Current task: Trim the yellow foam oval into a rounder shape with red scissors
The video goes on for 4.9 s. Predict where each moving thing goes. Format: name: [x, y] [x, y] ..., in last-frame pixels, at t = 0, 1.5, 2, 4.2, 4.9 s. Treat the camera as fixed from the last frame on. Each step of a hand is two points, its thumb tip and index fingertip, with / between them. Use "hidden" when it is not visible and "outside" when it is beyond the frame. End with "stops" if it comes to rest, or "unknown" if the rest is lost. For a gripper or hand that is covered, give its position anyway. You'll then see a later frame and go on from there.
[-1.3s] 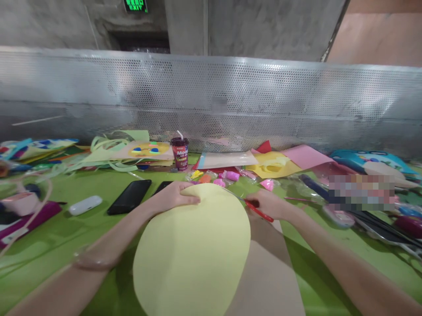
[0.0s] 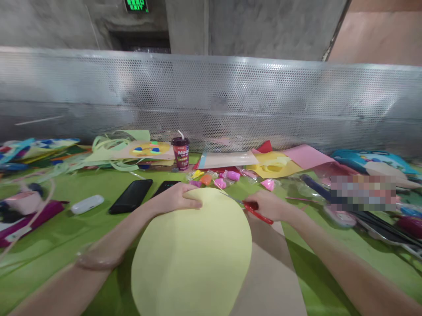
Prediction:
yellow foam oval: [193, 258] [190, 265] [189, 268] [187, 281] [187, 282]
red scissors: [252, 209] [249, 210] [247, 210] [239, 212] [240, 213]
left hand: [203, 206]/[207, 197] [205, 205]/[205, 208] [204, 206]/[204, 209] [207, 213]/[205, 217] [206, 210]/[203, 216]
right hand: [251, 208]/[256, 213] [250, 210]/[255, 215] [249, 208]/[255, 214] [241, 214]/[248, 217] [241, 213]/[249, 217]

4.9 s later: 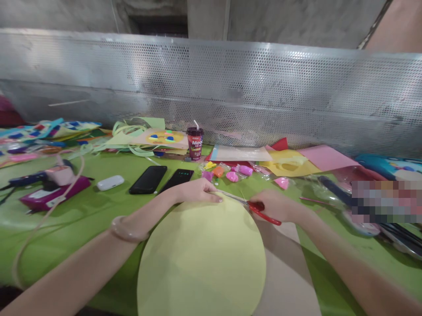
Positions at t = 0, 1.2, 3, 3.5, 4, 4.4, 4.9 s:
yellow foam oval: [202, 265] [216, 244] [211, 242] [209, 243] [211, 249] [207, 253] [207, 253]
red scissors: [255, 208] [268, 203] hidden [262, 204] [260, 204] stops
left hand: [222, 201]/[218, 207] [217, 191]/[212, 196] [216, 188]/[212, 193] [216, 188]/[213, 193] [217, 192]/[215, 195] stops
right hand: [256, 208]/[264, 213] [270, 202]/[273, 207] unknown

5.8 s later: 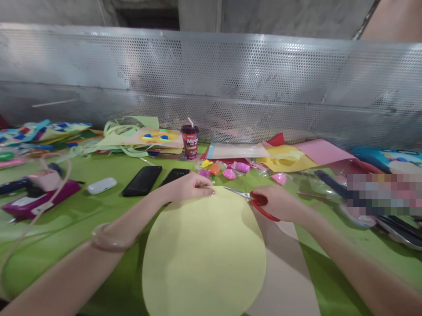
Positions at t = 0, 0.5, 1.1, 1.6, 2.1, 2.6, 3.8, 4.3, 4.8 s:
yellow foam oval: [204, 255] [205, 256] [208, 254] [212, 248] [210, 251] [210, 246] [215, 222] [209, 227] [212, 227]
red scissors: [255, 200] [254, 200] [260, 200] [260, 198] [259, 198] [263, 197] stops
left hand: [215, 192]/[212, 198] [216, 194]/[213, 198] [214, 191]/[208, 197] [214, 191]/[211, 195] [213, 192]/[207, 198] [213, 187]/[207, 192] [213, 183]/[213, 182] [213, 183]/[212, 187] [212, 181]/[211, 186]
right hand: [256, 200]/[265, 205] [256, 200]/[264, 205] [260, 198]/[268, 206] [260, 196]/[270, 202] [261, 197]/[269, 204] [264, 195]/[269, 201] [267, 191]/[271, 196] [269, 194]/[276, 199] [268, 194]/[274, 200]

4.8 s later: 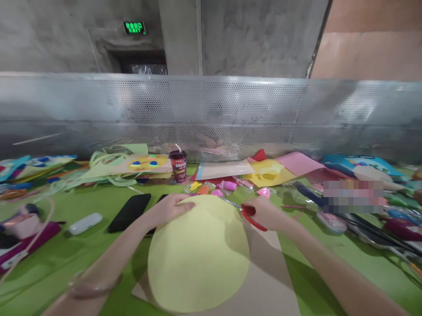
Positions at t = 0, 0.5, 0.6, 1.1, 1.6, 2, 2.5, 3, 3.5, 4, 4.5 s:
yellow foam oval: [198, 254] [198, 256] [198, 255] [201, 256] [199, 257] [199, 255] [201, 235] [202, 220] [203, 208] [198, 216] [198, 216]
red scissors: [246, 212] [245, 212] [245, 212] [246, 211] [246, 211] [247, 210] [244, 214] [251, 203] [248, 202] [250, 215] [249, 214]
right hand: [250, 211]/[255, 216] [249, 212]/[254, 217] [249, 212]/[255, 217] [247, 208]/[254, 213] [247, 210]/[255, 215] [248, 211]/[254, 216] [248, 217]/[253, 221] [256, 203]/[253, 205] [245, 203]/[249, 209] [243, 213]/[245, 219] unknown

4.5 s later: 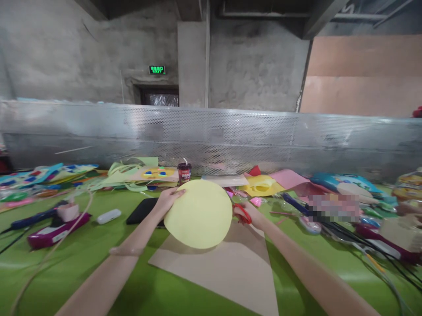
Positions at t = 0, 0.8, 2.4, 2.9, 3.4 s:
yellow foam oval: [198, 214] [198, 215] [193, 202] [168, 177] [196, 220]
red scissors: [240, 212] [240, 212] [244, 199] [259, 202] hidden
left hand: [186, 192]/[187, 191] [187, 191]/[187, 192] [178, 185]/[178, 186] [162, 186]/[161, 188] [188, 196]/[190, 195]

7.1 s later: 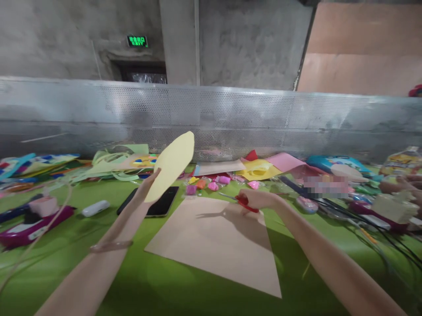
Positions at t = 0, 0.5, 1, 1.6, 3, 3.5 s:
yellow foam oval: hidden [186, 197] [200, 221] [198, 219] hidden [199, 215]
red scissors: [242, 201] [255, 186] [261, 179] [252, 183] [251, 194] [247, 189]
beige foam sheet: [219, 239] [239, 227] [247, 228] [241, 236] [249, 236] [231, 235]
right hand: [242, 215]/[244, 203] [254, 198]/[251, 191] [258, 190]/[253, 184] [250, 195]/[247, 188] [250, 202]/[247, 199] [244, 195]/[244, 192]

